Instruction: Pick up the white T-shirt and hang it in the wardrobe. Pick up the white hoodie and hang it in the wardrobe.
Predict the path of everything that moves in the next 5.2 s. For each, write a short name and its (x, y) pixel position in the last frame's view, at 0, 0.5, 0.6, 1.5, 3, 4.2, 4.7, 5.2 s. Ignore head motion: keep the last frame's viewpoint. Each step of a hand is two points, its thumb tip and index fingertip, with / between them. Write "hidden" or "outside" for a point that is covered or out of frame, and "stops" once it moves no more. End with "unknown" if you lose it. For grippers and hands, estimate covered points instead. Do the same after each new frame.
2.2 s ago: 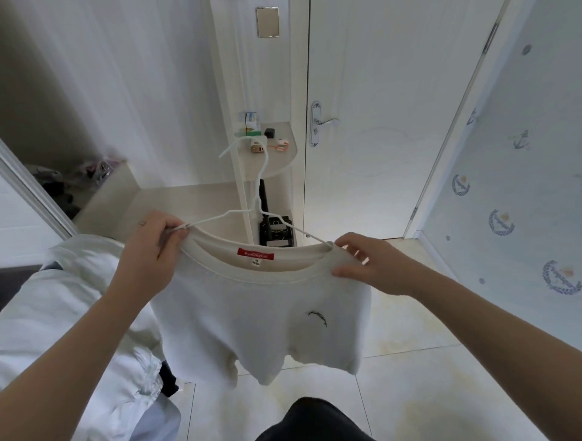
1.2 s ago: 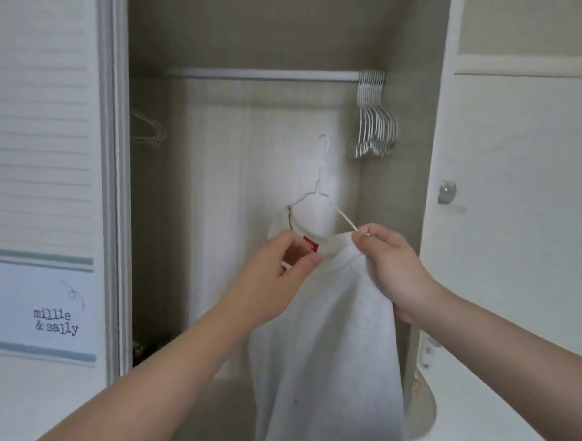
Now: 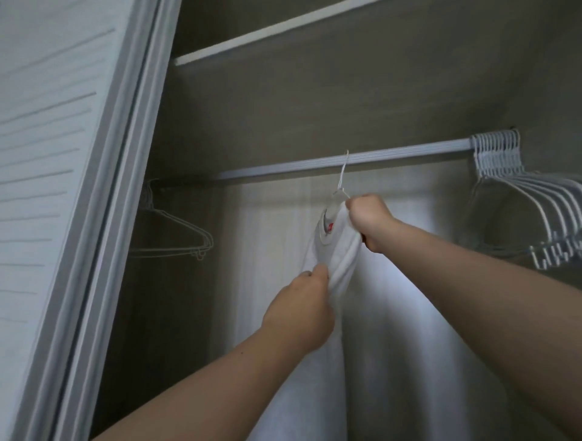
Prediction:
white T-shirt: (320, 350) (309, 356) (303, 354) (204, 335) (158, 346) hidden hidden hidden
white wire hanger: (340, 191) (333, 197) (332, 195) (221, 208) (168, 200) hidden hidden hidden
left hand: (320, 298)/(321, 288) (284, 310)/(288, 306) (274, 309)/(280, 302) (160, 296)/(161, 291) (118, 319)/(142, 245) unknown
right hand: (350, 208)/(342, 209) (312, 231)/(325, 243) (306, 229)/(317, 244) (198, 225)/(204, 234) (164, 203)/(184, 172) unknown

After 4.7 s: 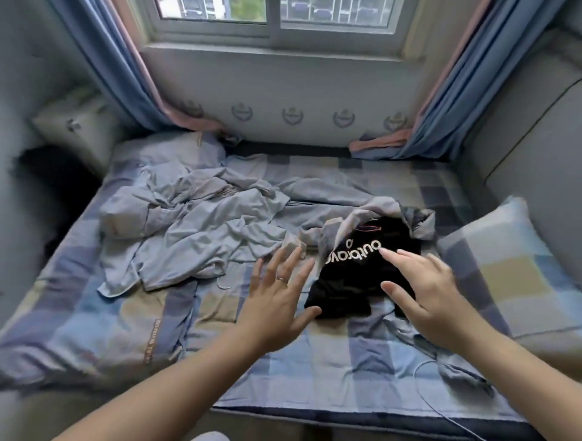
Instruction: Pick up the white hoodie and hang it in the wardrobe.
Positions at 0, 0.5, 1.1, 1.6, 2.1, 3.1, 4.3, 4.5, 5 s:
white hoodie with blue letters: (223, 232) (223, 232) (223, 234) (215, 247) (241, 286) (261, 288) (234, 300) (213, 326) outside
left hand: (318, 305)/(309, 257) (205, 283)/(199, 256) (184, 278)/(183, 259) (199, 288)/(201, 289) (234, 369)/(237, 374) (247, 250)/(243, 235) (225, 299)/(225, 249) (220, 299)/(227, 279) (176, 407)/(164, 431)
right hand: (388, 282)/(379, 251) (256, 271)/(257, 254) (210, 277)/(210, 251) (219, 276)/(225, 279) (271, 362)/(263, 360) (258, 248)/(264, 229) (251, 292)/(255, 275) (227, 295)/(240, 279) outside

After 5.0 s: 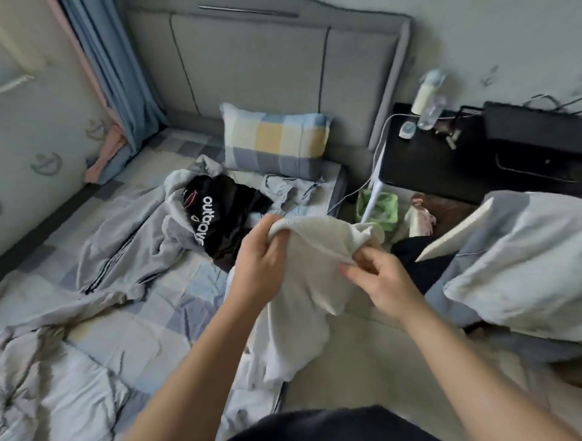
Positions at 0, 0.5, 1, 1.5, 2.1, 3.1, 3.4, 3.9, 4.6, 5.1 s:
white hoodie with blue letters: (296, 300) outside outside outside outside outside outside outside outside outside
left hand: (284, 228)/(294, 236) outside outside outside outside outside outside outside outside outside
right hand: (336, 265)/(347, 273) outside outside unknown

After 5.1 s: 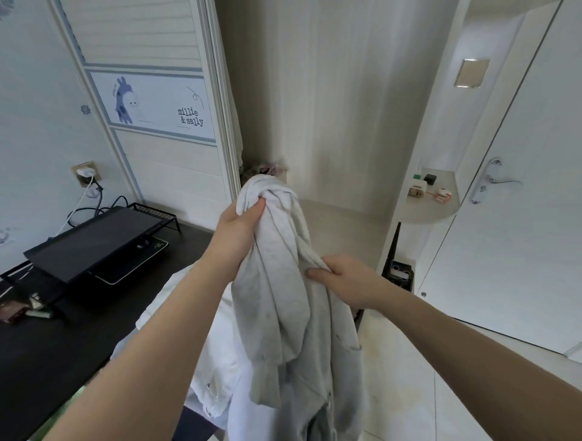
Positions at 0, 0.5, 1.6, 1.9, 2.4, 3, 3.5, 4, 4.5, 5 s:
white hoodie with blue letters: (291, 318) (344, 311) (314, 323) (307, 331) (337, 343) (340, 348) (310, 336) (302, 261) (310, 104) (324, 19)
left hand: (263, 195)/(269, 194) (316, 280)/(298, 261) (319, 213)/(315, 217) (307, 223)/(307, 220) (287, 301)/(251, 306) (298, 318)/(301, 319) (285, 254)/(287, 252) (279, 135)/(283, 137) outside outside
right hand: (305, 268)/(318, 285) (340, 196)/(331, 220) (316, 286)/(333, 251) (336, 237)/(334, 249) (360, 242)/(356, 240) (375, 278)/(365, 278) (386, 288)/(381, 292) (371, 184)/(377, 180) outside outside

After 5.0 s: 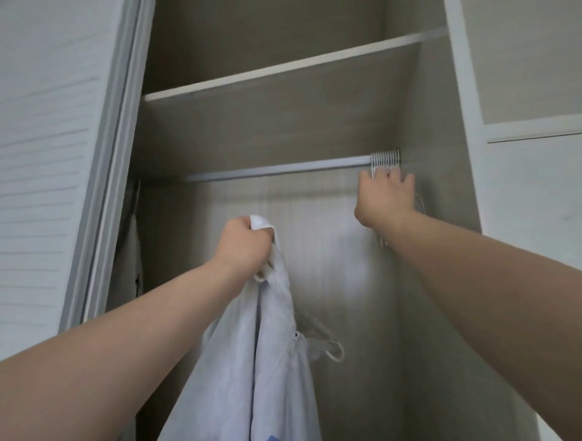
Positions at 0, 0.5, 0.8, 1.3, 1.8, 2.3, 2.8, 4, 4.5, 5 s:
white hoodie with blue letters: (259, 355) (268, 330) (269, 329) (262, 414) hidden hidden hidden hidden hidden hidden
white wire hanger: hidden (369, 195) (355, 184) (384, 161) hidden hidden hidden hidden hidden hidden
left hand: (264, 233)/(273, 241) (266, 230)/(272, 238) (266, 222)/(273, 233) (260, 199)/(266, 218) outside unknown
right hand: (373, 203)/(370, 184) (386, 179)/(386, 174) (376, 173)/(377, 166) (459, 165)/(451, 169) unknown

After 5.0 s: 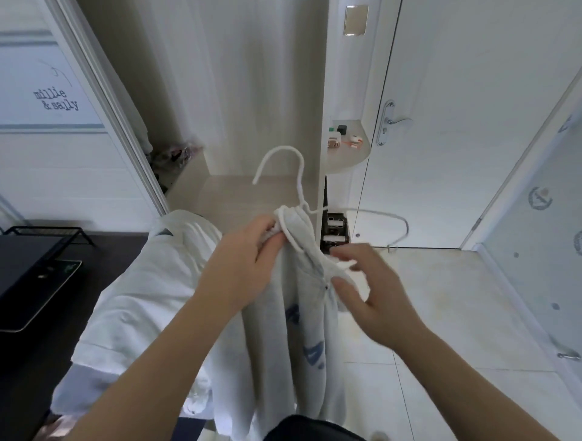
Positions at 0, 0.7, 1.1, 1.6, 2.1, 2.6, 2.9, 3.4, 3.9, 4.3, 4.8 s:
white hoodie with blue letters: (286, 327) (286, 363) (269, 362) (313, 346) (325, 348) (300, 336) (290, 334) (282, 325) (294, 322) (284, 310) (292, 314)
white wire hanger: (309, 216) (273, 270) (262, 277) (322, 272) (344, 281) (332, 256) (302, 252) (277, 234) (287, 235) (288, 250) (308, 212)
left hand: (282, 231)/(282, 237) (244, 286)/(243, 299) (239, 306)/(245, 320) (243, 281)/(254, 283) (241, 265)/(249, 274) (240, 253)/(245, 258) (258, 255)/(248, 262) (235, 243)/(232, 250) (245, 241)/(232, 258) (222, 184)/(219, 211) (268, 213)/(248, 228)
right hand: (333, 278)/(328, 255) (340, 359)/(349, 348) (349, 298)/(341, 295) (330, 293)/(339, 281) (325, 309)/(343, 302) (295, 253)/(331, 272) (290, 257)/(291, 258) (356, 258)/(346, 262) (303, 256)/(317, 265) (297, 255)/(301, 274) (324, 233)/(320, 230)

